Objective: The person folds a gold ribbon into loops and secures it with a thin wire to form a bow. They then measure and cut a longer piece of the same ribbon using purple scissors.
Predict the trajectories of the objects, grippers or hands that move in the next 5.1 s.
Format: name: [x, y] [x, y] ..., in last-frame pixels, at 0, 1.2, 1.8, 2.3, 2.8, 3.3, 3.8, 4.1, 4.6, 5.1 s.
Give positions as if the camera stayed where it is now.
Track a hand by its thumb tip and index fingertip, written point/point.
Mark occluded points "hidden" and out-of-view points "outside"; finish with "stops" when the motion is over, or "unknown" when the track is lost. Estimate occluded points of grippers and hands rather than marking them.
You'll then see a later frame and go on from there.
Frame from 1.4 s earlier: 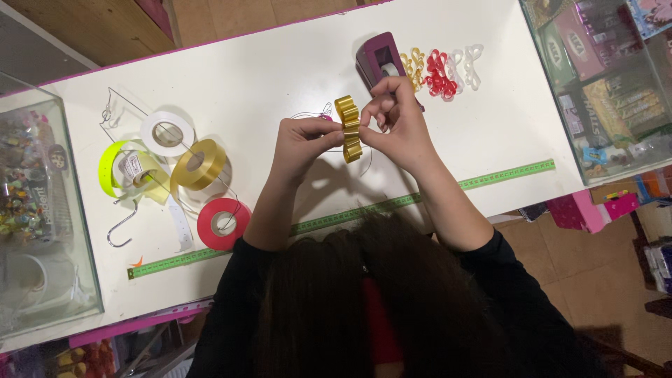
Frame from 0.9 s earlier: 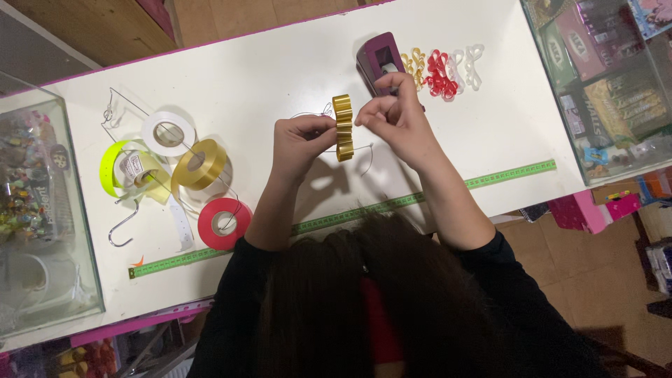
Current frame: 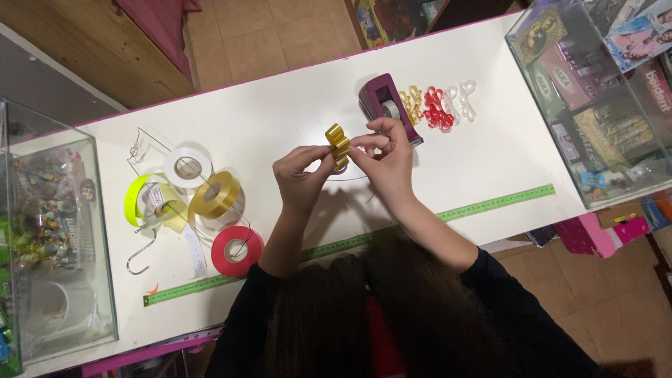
gold ribbon bow: [339, 147] [347, 152] [352, 150] [352, 154] [350, 166] [346, 161] [353, 154] [416, 140] [382, 158] [400, 152]
left hand: [331, 151]/[333, 150] [338, 158]/[335, 149] [345, 158]/[344, 149] [335, 155]/[345, 154] [342, 170]/[344, 165] [342, 167]/[340, 162] [341, 159]/[344, 159] [367, 163]/[370, 159] [378, 163]/[377, 159] [395, 156]/[400, 151]
right hand: [348, 148]/[370, 128] [355, 154]/[369, 132] [359, 154]/[378, 133] [361, 158]/[377, 134] [356, 167]/[369, 141] [350, 162]/[368, 140] [356, 153]/[378, 135] [425, 137]/[438, 121] [397, 154]/[404, 136] [413, 131]/[415, 140]

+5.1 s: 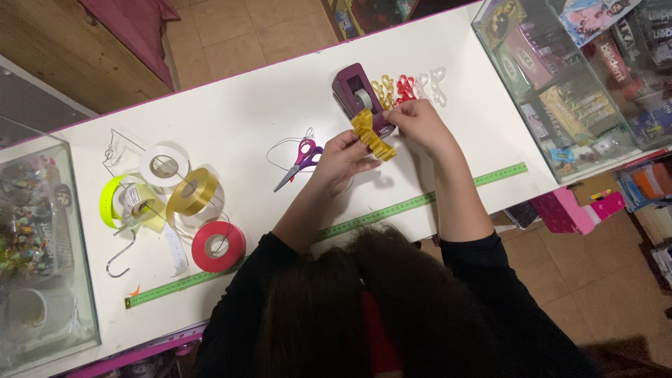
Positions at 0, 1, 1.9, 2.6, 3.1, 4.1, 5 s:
gold ribbon bow: [372, 136] [369, 139] [371, 145] [352, 153] [313, 138] [332, 126] [340, 137]
left hand: [367, 140]/[372, 135] [365, 142]/[367, 142] [368, 147]/[369, 145] [350, 162]/[349, 155] [316, 140]/[312, 138] [296, 134]/[280, 115] [315, 134]/[305, 118]
right hand: [383, 115]/[386, 124] [394, 133]/[392, 137] [378, 144]/[383, 149] [358, 144]/[361, 143] [346, 121]/[343, 109] [334, 129]/[333, 128] [340, 141]/[335, 130]

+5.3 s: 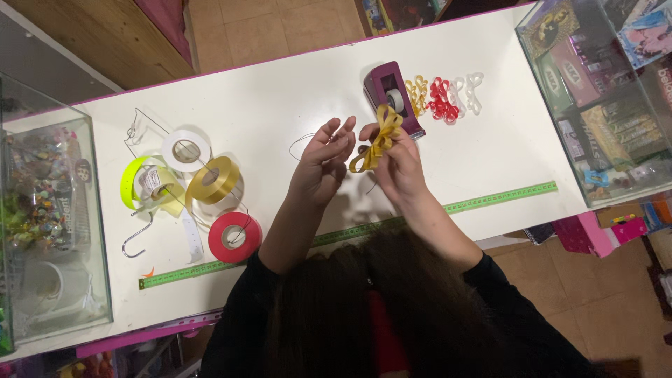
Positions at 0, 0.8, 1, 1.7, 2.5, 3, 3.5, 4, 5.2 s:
gold ribbon bow: [380, 141] [385, 156] [389, 156] [380, 158] [392, 138] [390, 138] [382, 141] [377, 141] [368, 142]
left hand: [345, 140]/[339, 122] [355, 143]/[354, 124] [351, 146]/[355, 124] [355, 152]/[363, 128] [359, 153]/[361, 127] [346, 157]/[362, 141] [367, 151]/[366, 142] [356, 147]/[354, 142] [359, 151]/[359, 148]
right hand: [381, 143]/[373, 129] [384, 161]/[367, 135] [393, 161]/[375, 138] [372, 162]/[374, 156] [394, 141]/[391, 134] [396, 139]/[389, 135] [384, 145]/[380, 139] [376, 143]/[371, 136] [369, 146]/[367, 143]

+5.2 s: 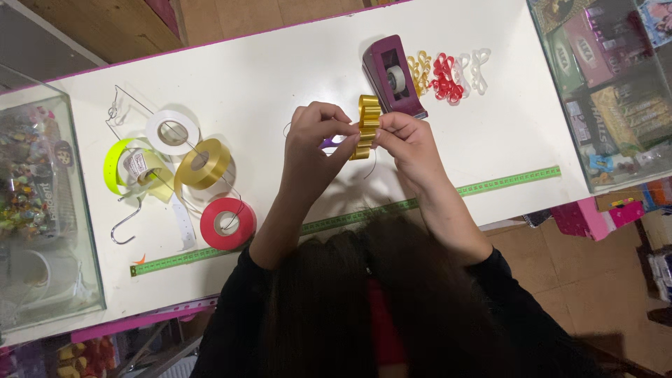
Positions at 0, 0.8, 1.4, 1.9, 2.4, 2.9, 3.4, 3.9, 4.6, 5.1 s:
gold ribbon bow: [366, 127] [370, 146] [366, 148] [363, 133] [357, 133] [359, 136] [361, 135] [365, 132] [360, 123] [351, 123]
left hand: [357, 137]/[357, 134] [356, 145]/[352, 142] [357, 145]/[338, 126] [356, 131]/[338, 139] [348, 131]/[347, 133] [350, 130]/[356, 130] [356, 134]/[366, 127] [350, 134]/[335, 94] [346, 128]/[333, 108] [340, 124]/[323, 116]
right hand: [367, 131]/[366, 128] [365, 149]/[369, 139] [365, 152]/[371, 147] [365, 135]/[364, 130] [363, 137]/[367, 138] [363, 137]/[362, 136] [363, 135]/[359, 129] [360, 134]/[360, 129] [363, 126]/[379, 106] [361, 122]/[382, 102]

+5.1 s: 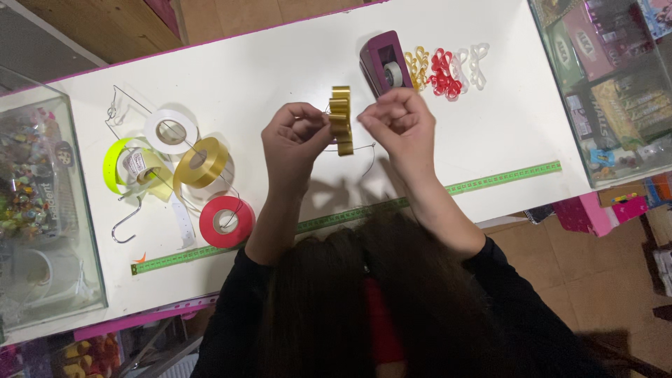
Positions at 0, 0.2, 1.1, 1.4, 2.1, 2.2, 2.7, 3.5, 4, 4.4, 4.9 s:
gold ribbon bow: [341, 120] [344, 126] [350, 127] [467, 87] [506, 86] stops
gold ribbon roll: [202, 164] [202, 164] [202, 164] [202, 164] [202, 164] [202, 164] [215, 98] [197, 182] [197, 182] [217, 183] [233, 172]
left hand: [337, 123]/[320, 114] [340, 127]/[323, 117] [343, 128]/[328, 109] [312, 119]/[300, 106] [314, 131]/[310, 124] [322, 131]/[320, 126] [249, 110]/[226, 89] [204, 213]/[205, 206] [190, 184]/[204, 184] [302, 185]/[296, 149] [282, 185]/[283, 181]
right hand: [358, 120]/[379, 100] [351, 126]/[367, 107] [353, 127]/[374, 109] [476, 90]/[501, 70] [523, 63]/[526, 64] [481, 78]/[486, 77] [366, 102]/[368, 101] [343, 150]/[340, 153] [320, 168]/[316, 163] [313, 187]/[307, 177] [376, 135]/[375, 138]

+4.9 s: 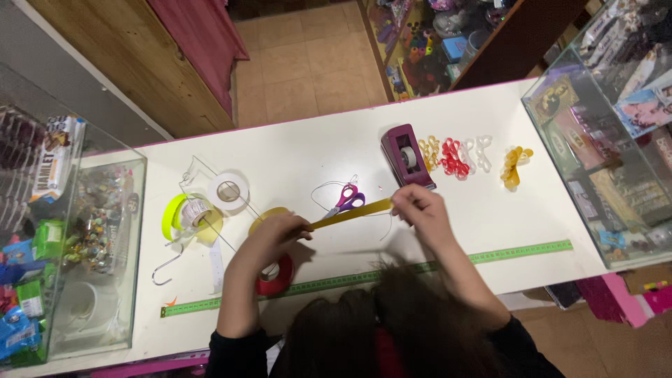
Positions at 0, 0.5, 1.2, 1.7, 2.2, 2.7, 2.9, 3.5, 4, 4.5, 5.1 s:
gold ribbon roll: [270, 220] [311, 224] [296, 229] [306, 224] [310, 224] [310, 228] [308, 229] [308, 227] [310, 219] [304, 213] [290, 218]
purple and pink scissors: [344, 202] [344, 202] [344, 202] [344, 202] [344, 202] [344, 202] [344, 202] [343, 203] [371, 176] [331, 261] [321, 264]
left hand: [309, 237]/[310, 234] [304, 233]/[303, 237] [287, 229]/[293, 229] [296, 223]/[292, 232] [299, 226]/[302, 229] [302, 236]/[301, 237] [301, 238]/[300, 237] [301, 234]/[300, 232] [300, 227]/[301, 225] [298, 228]/[304, 221] [285, 231]/[300, 218]
right hand: [394, 199]/[393, 201] [520, 174]/[521, 177] [571, 188]/[573, 196] [562, 187]/[575, 193] [365, 220]/[362, 206] [379, 210]/[375, 210] [392, 209]/[387, 208] [357, 201]/[343, 195] [367, 195]/[354, 177] [336, 270]/[326, 266] [316, 277]/[315, 273]

